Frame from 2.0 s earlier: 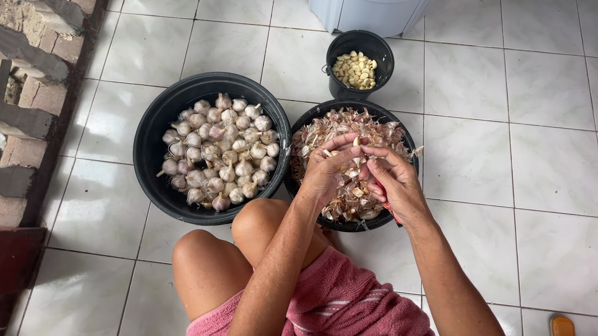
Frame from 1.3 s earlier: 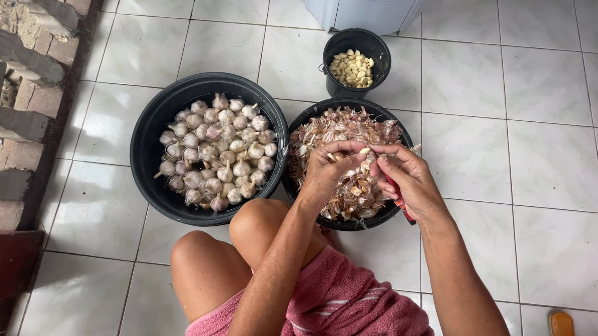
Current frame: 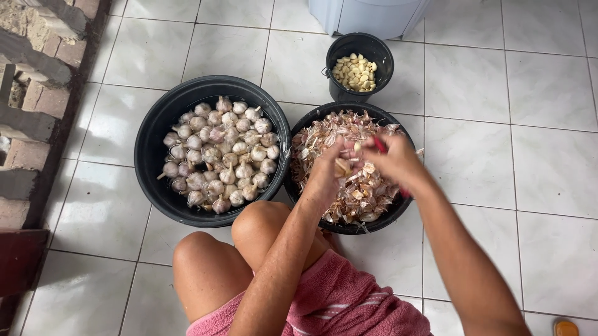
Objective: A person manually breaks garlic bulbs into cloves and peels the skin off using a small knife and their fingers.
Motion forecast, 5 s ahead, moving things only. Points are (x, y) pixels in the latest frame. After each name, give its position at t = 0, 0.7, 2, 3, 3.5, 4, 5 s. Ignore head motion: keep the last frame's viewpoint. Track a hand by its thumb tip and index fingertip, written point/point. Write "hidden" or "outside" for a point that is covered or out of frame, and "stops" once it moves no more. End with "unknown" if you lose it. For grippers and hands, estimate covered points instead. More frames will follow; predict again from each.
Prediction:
red utility knife: (390, 165) (401, 171) (392, 192) (389, 196) (390, 193) (382, 196) (388, 192)
garlic bulb piece with stem: (342, 167) (351, 162) (337, 155) stops
left hand: (341, 137)/(355, 145) (372, 167)/(367, 151) (366, 151)/(362, 145) (364, 155)/(361, 150) (366, 154)/(365, 147) (366, 154)/(361, 144) (362, 153)/(361, 140)
right hand: (364, 151)/(366, 148) (371, 152)/(374, 152) (379, 161)/(369, 144) (381, 158)/(375, 149) (388, 157)/(379, 150) (390, 149)/(380, 159) (389, 155)/(374, 144)

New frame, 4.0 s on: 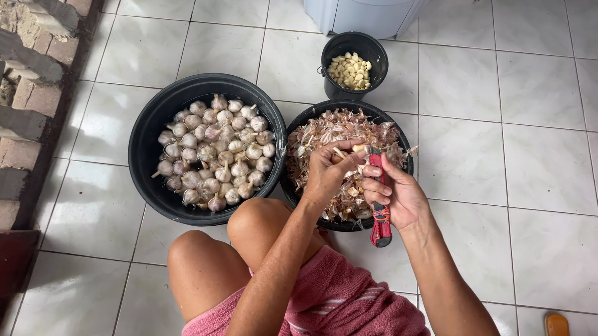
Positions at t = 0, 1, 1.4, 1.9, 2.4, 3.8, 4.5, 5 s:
red utility knife: (378, 197) (384, 193) (380, 200) (395, 188) (388, 178) (398, 178) (397, 170) (392, 190)
garlic clove: (360, 149) (362, 151) (355, 151) (360, 162) hidden hidden hidden hidden
garlic bulb piece with stem: (337, 156) (333, 157) (327, 155) (333, 159) (328, 161) (366, 156) (374, 166) (354, 150)
left hand: (362, 155)/(358, 146) (359, 154)/(358, 142) (351, 153)/(350, 142) (360, 164)/(356, 147) (358, 158)/(355, 151) (365, 168)/(364, 154) (367, 179)/(372, 164) (366, 153)/(366, 143)
right hand: (387, 150)/(376, 160) (385, 157)/(370, 146) (372, 160)/(365, 144) (397, 140)/(395, 120) (364, 158)/(364, 151) (378, 153)/(374, 152) (378, 176)/(380, 165) (390, 162)/(385, 162)

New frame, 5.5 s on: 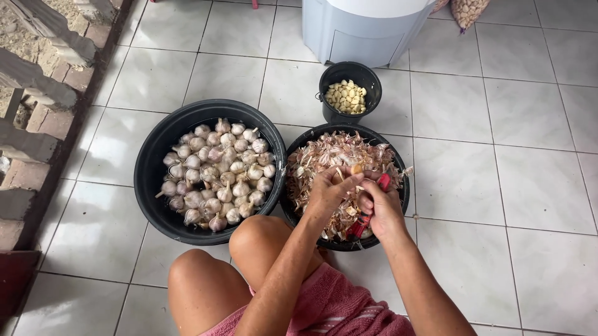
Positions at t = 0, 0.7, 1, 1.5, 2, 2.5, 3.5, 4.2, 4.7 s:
red utility knife: (371, 205) (384, 193) (383, 194) (385, 196) (389, 213) (381, 211) (372, 210) (397, 208) (399, 204)
garlic clove: (357, 169) (355, 173) (355, 174) (357, 174) (360, 177) (356, 176) (345, 165) (364, 178) (354, 176)
garlic bulb piece with stem: (339, 175) (337, 177) (338, 178) (339, 178) (339, 180) (335, 177) (327, 172) (342, 180) (333, 176)
left hand: (359, 178)/(352, 176) (358, 181)/(354, 178) (359, 180)/(354, 178) (358, 182)/(355, 179) (359, 184)/(356, 179) (355, 174)/(353, 178) (347, 172)/(344, 164) (368, 187)/(365, 174) (358, 182)/(353, 162)
right hand: (363, 181)/(363, 175) (365, 182)/(363, 166) (365, 182)/(363, 167) (367, 182)/(364, 169) (373, 177)/(367, 171) (370, 178)/(359, 171) (364, 177)/(353, 167) (382, 172)/(373, 166) (384, 165)/(378, 154)

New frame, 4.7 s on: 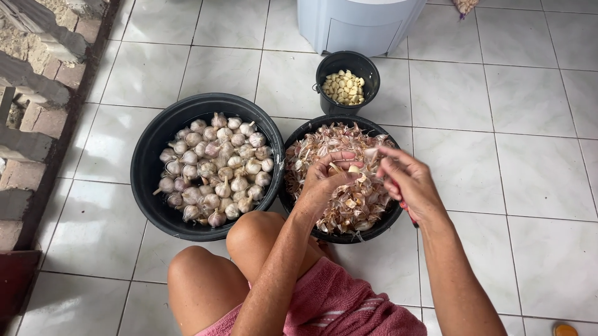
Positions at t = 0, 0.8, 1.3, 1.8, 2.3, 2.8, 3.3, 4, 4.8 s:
red utility knife: (401, 198) (381, 198) (369, 163) (386, 184) (379, 190) (386, 187) (371, 202) (375, 205) (379, 205)
garlic bulb piece with stem: (334, 170) (328, 172) (322, 169) (357, 157) (359, 158) (343, 158) (342, 152) (347, 156) (348, 155)
left hand: (359, 176)/(353, 156) (347, 166)/(350, 166) (305, 142)/(327, 142) (362, 169)/(354, 160) (359, 165)/(350, 149) (344, 158)/(338, 153) (342, 155)/(338, 148) (348, 160)/(343, 153) (347, 159)/(344, 151)
right hand: (386, 158)/(380, 147) (360, 170)/(360, 169) (347, 163)/(349, 155) (366, 156)/(363, 162) (366, 158)/(363, 166) (379, 148)/(370, 147) (359, 166)/(353, 150) (362, 166)/(356, 152) (364, 169)/(357, 150)

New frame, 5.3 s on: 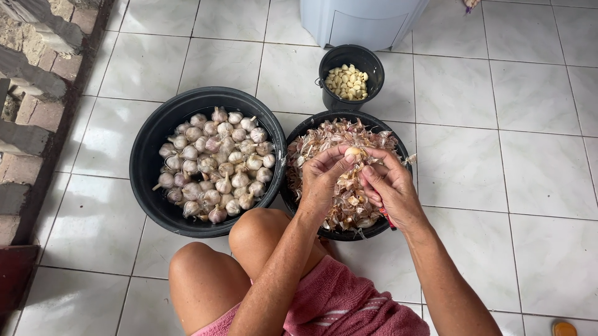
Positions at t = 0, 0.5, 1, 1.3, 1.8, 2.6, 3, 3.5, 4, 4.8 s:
red utility knife: (383, 207) (378, 201) (377, 202) (391, 195) (389, 204) (393, 183) (393, 171) (399, 176) (385, 173) (392, 170)
garlic bulb piece with stem: (353, 154) (352, 154) (355, 157) (352, 163) (355, 158) (363, 163) (368, 165) (340, 155) (357, 165) (361, 161)
left hand: (353, 158)/(350, 150) (353, 157)/(352, 148) (343, 149)/(349, 146) (350, 164)/(351, 152) (353, 164)/(349, 153) (366, 171)/(361, 157) (362, 168)/(368, 159) (339, 159)/(345, 148) (358, 168)/(359, 159) (358, 166)/(360, 154)
right hand: (369, 168)/(364, 150) (370, 164)/(363, 149) (372, 163)/(359, 151) (389, 152)/(381, 139) (376, 153)/(372, 152) (370, 162)/(371, 156) (375, 159)/(373, 163) (389, 151)/(385, 155) (356, 165)/(364, 161) (372, 165)/(372, 158)

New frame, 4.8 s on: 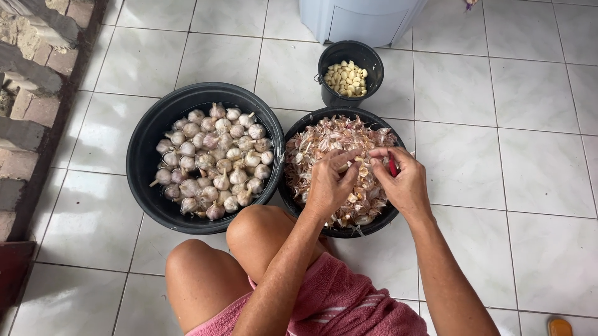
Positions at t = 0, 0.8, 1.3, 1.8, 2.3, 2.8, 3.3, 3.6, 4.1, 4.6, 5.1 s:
red utility knife: (392, 169) (384, 172) (392, 185) (389, 175) (385, 173) (393, 177) (393, 185) (390, 187) (380, 216) (404, 206) (401, 197)
garlic bulb piece with stem: (362, 160) (366, 163) (366, 163) (356, 160) (360, 167) (361, 159) (364, 163) (350, 153) hidden hidden hidden
left hand: (358, 164)/(360, 152) (358, 174)/(367, 162) (362, 175)/(364, 168) (348, 156)/(349, 150) (357, 164)/(360, 161) (355, 162)/(357, 154) (362, 168)/(361, 162) (348, 154)/(349, 149) (346, 55)/(344, 65) (242, 150)/(241, 147) (228, 161)/(230, 158)
right hand: (373, 163)/(372, 156) (369, 169)/(371, 168) (376, 166)/(376, 165) (368, 168)/(370, 153) (371, 169)/(368, 168) (364, 173)/(372, 162) (371, 164)/(372, 163) (371, 169)/(371, 171) (368, 218)/(369, 219) (386, 206)/(397, 212) (395, 202)/(392, 189)

